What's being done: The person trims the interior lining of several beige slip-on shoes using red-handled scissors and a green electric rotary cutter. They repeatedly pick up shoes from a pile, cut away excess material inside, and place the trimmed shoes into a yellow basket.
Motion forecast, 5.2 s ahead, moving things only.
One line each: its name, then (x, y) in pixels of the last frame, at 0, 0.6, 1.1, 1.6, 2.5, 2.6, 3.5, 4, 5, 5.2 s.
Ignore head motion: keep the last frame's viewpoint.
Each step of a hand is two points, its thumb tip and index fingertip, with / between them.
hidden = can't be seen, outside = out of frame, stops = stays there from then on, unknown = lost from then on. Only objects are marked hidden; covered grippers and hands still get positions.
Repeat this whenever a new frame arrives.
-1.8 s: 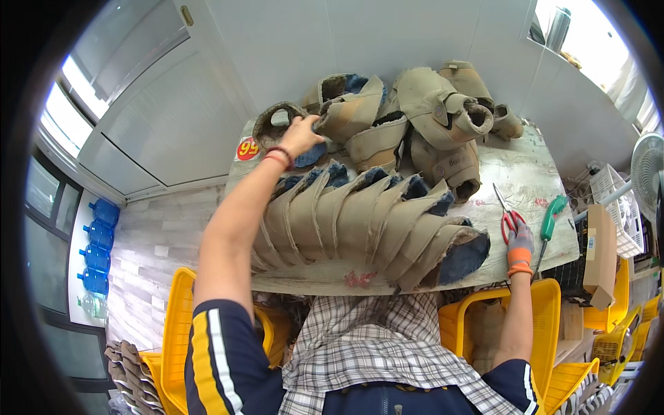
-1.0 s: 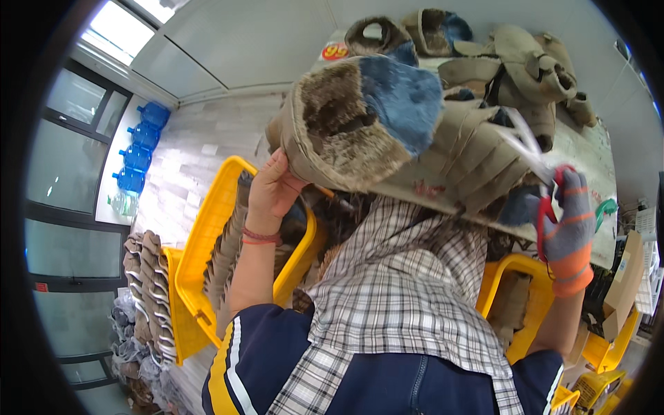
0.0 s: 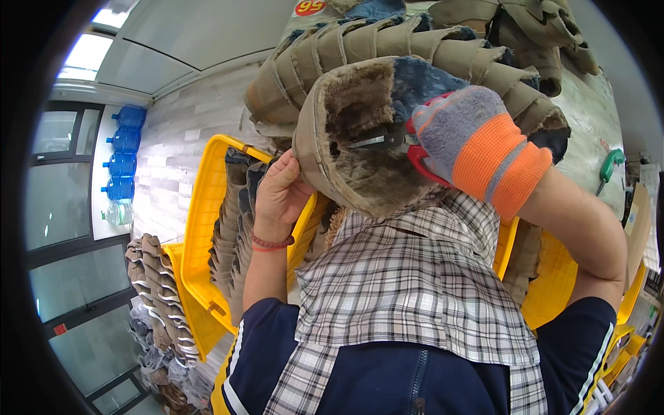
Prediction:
red-handled scissors: (405, 140) (411, 93) (563, 152) (572, 204) (557, 177) (557, 177) (388, 128) (375, 138) (533, 220) (535, 221)
beige fur-lined shoe upper: (368, 135) (378, 133) (418, 141) (562, 194) (546, 151) stops
beige fur-lined shoe upper: (463, 12) (463, 12) (463, 12) (463, 12) outside outside (349, 123) (347, 125) (472, 216) (479, 218)
left hand: (289, 163)/(310, 143) (286, 157)/(313, 141) (315, 161)/(344, 142) (506, 84)/(505, 58) outside outside (308, 190)/(310, 176) (317, 194)/(318, 181) (449, 221)/(445, 188) (457, 209)/(455, 201)
right hand: (436, 154)/(439, 131) (440, 94)/(436, 71) (525, 161)/(539, 132) (545, 182)/(561, 171) (547, 166)/(540, 161) (551, 172)/(545, 167) (424, 146)/(424, 121) (406, 156)/(413, 132) (510, 225)/(514, 208) (512, 229)/(514, 216)

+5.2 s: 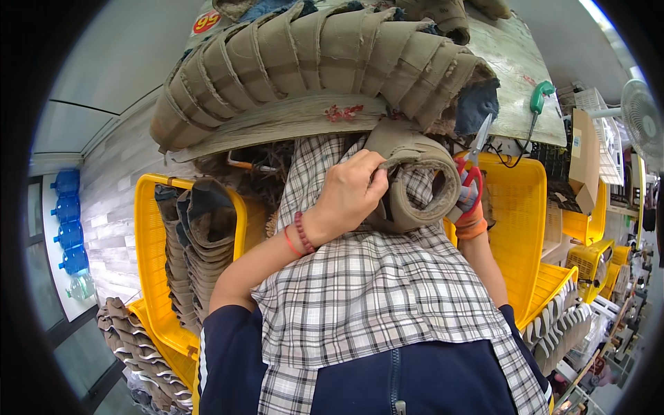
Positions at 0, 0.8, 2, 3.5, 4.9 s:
red-handled scissors: (472, 164) (487, 206) (516, 186) (512, 87) hidden
beige fur-lined shoe upper: (412, 176) (419, 179) (423, 175) (475, 95) hidden
long stack of nested beige shoe uppers: (322, 57) (322, 57) (322, 57) (339, 60) (318, 22)
left hand: (385, 173)/(381, 166) (401, 179)/(391, 182) (380, 174)/(378, 174) (356, 29)/(350, 7) (180, 70)/(192, 56)
right hand: (451, 178)/(449, 165) (485, 243)/(510, 212) (499, 210)/(499, 192) (503, 78)/(498, 82) (456, 64)/(454, 51)

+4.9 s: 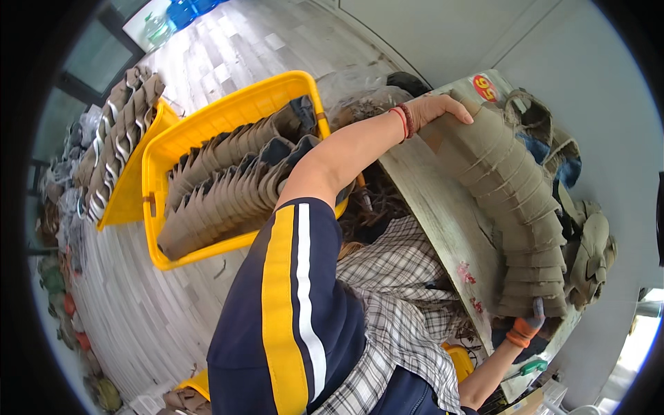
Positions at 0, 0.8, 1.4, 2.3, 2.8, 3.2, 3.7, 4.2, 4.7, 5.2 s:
long stack of nested beige shoe uppers: (516, 197) (215, 110) (249, 149) stops
beige shoe upper with strap: hidden hidden hidden hidden hidden (402, 403) (422, 392) (446, 396) outside (568, 332)
beige shoe upper with strap: hidden hidden hidden hidden hidden (410, 397) (431, 387) (454, 391) outside (558, 320)
beige shoe upper with strap: hidden hidden hidden (335, 385) (336, 384) (326, 373) (379, 359) (397, 362) outside (544, 308)
small stack of nested beige shoe uppers: hidden hidden hidden hidden (328, 399) (317, 390) (362, 378) (385, 378) outside (553, 325)
left hand: (466, 118)/(475, 119) (101, 201)/(113, 184) (213, 105)/(202, 101) (439, 375)/(440, 380) (437, 369)/(437, 371) (436, 366)/(436, 367) (436, 369)/(435, 368) (449, 363)/(446, 358) (438, 389)/(445, 383) (479, 268)/(485, 263)
right hand: (525, 305)/(534, 298) (266, 95)/(270, 90) (497, 320)/(503, 316) (344, 409)/(336, 414) (325, 395)/(319, 390) (315, 384)/(309, 381) (369, 362)/(373, 351) (396, 358)/(389, 353) (418, 414)/(436, 411) (532, 352)/(536, 355)

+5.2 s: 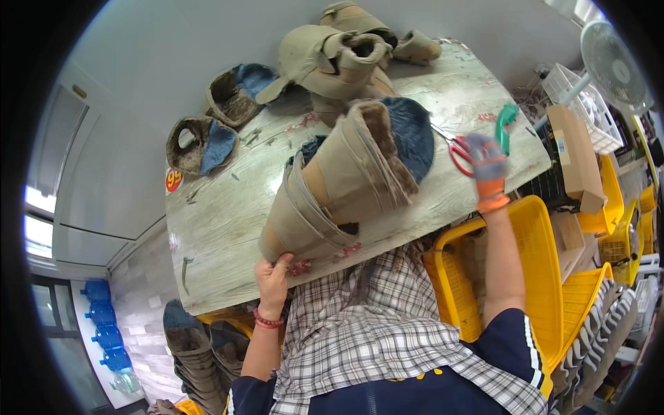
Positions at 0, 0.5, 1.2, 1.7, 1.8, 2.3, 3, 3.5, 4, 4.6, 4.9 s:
green electric cutter: (505, 127) (520, 131) (469, 179) (346, 243) (341, 254) (329, 271) (296, 284) (273, 277) (271, 258) (333, 204) (340, 228)
beige shoe upper with strap: (316, 202) (244, 201) (215, 217) (211, 266) (212, 270) (214, 269) (178, 288) (162, 282) (177, 225) (201, 232) (218, 228)
beige shoe upper with strap: (290, 226) (240, 226) (214, 239) (207, 286) (209, 290) (213, 293) (199, 310) (190, 311) (199, 286) (194, 254) (142, 236)
beige shoe upper with strap: (348, 174) (308, 187) (292, 221) stops
small stack of nested beige shoe uppers: (389, 147) (371, 165) (360, 174) stops
left hand: (289, 254)/(289, 243) (255, 254)/(250, 232) (200, 241)/(205, 228) (182, 269)/(190, 256) (183, 273)/(192, 259) (188, 277)/(197, 263) (188, 315)/(185, 287) (223, 317)/(203, 302) (252, 309)/(251, 297) (215, 270)/(206, 261) (120, 263)/(119, 247)
right hand: (464, 149)/(473, 140) (516, 140)/(519, 141) (461, 204)/(465, 201) (354, 273)/(363, 243) (351, 283)/(358, 253) (342, 295)/(346, 265) (311, 314)/(317, 282) (288, 313)/(295, 272) (278, 297)/(299, 259) (331, 240)/(350, 222) (342, 262)/(363, 235)

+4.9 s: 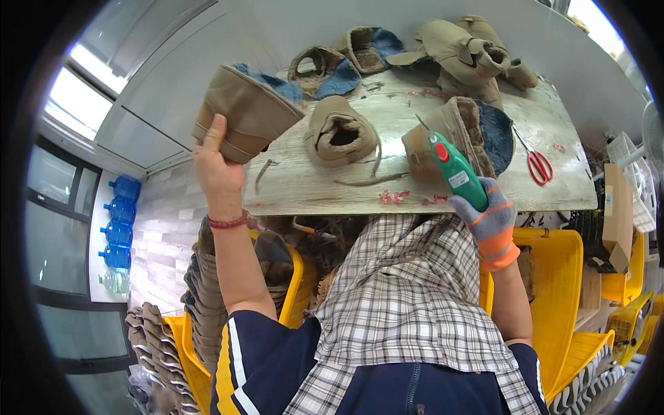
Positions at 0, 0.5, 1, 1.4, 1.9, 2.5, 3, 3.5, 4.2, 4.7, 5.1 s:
green electric cutter: (456, 171) (462, 180) (449, 190) (440, 189) (439, 174) (456, 161) (504, 135) (534, 189) (506, 184) (499, 184) (504, 196)
beige shoe upper with strap: (249, 112) (318, 128) (337, 136) (344, 135) (341, 120) (367, 99) (390, 97) (395, 74) stops
beige shoe upper with strap: (425, 147) (425, 147) (425, 147) (425, 147) (425, 147) (425, 147) (425, 147) (440, 145) (324, 68) (362, 114) (383, 128)
small stack of nested beige shoe uppers: (483, 136) (483, 136) (483, 136) (483, 136) (483, 136) (483, 136) (483, 136) (487, 142) (476, 120) stops
left hand: (218, 119)/(220, 108) (250, 117)/(263, 108) (282, 120)/(298, 111) (279, 119)/(297, 104) (322, 153)/(315, 114) (376, 174)/(384, 159) (359, 169)/(374, 149) (422, 151)/(414, 146) (280, 74)/(288, 61) (299, 104)/(313, 94) (323, 117)/(340, 102)
right hand: (451, 199)/(472, 184) (454, 206)/(483, 187) (445, 219)/(474, 193) (434, 223)/(464, 192) (428, 215)/(456, 183) (444, 200)/(465, 182) (496, 170)/(499, 170) (530, 211)/(527, 211) (493, 209)/(514, 198) (491, 209)/(526, 186) (501, 219)/(531, 190)

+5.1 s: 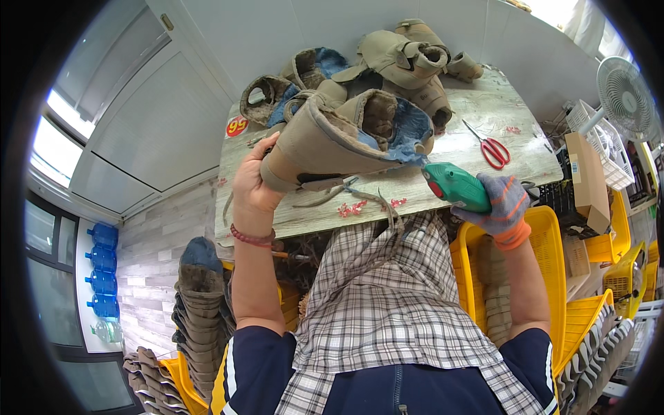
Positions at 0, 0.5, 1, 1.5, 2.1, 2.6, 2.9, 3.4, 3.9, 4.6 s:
green electric cutter: (455, 187) (443, 193) (415, 188) (401, 171) (421, 145) (423, 184) (418, 173) (459, 157) (468, 194) (476, 202)
beige shoe upper with strap: (327, 145) (328, 148) (307, 136) (299, 123) (342, 129) (331, 119) (342, 127) (314, 75) (310, 100) (310, 100)
small stack of nested beige shoe uppers: (392, 122) (392, 122) (392, 122) (392, 122) (392, 122) (392, 122) (392, 122) (392, 122) (388, 132) (411, 146)
left hand: (271, 144)/(285, 128) (273, 140)/(287, 131) (260, 160)/(270, 128) (316, 182)/(307, 151) (348, 195)/(363, 171) (347, 181)/(345, 163) (354, 191)/(358, 174) (313, 121)/(305, 104) (355, 119)/(331, 125) (371, 142)/(362, 145)
right hand: (458, 209)/(481, 176) (440, 220)/(466, 188) (411, 225)/(435, 189) (394, 213)/(416, 179) (413, 183)/(429, 171) (415, 214)/(431, 200) (411, 205)/(426, 193) (451, 186)/(457, 182) (466, 212)/(468, 216) (471, 221)/(473, 224)

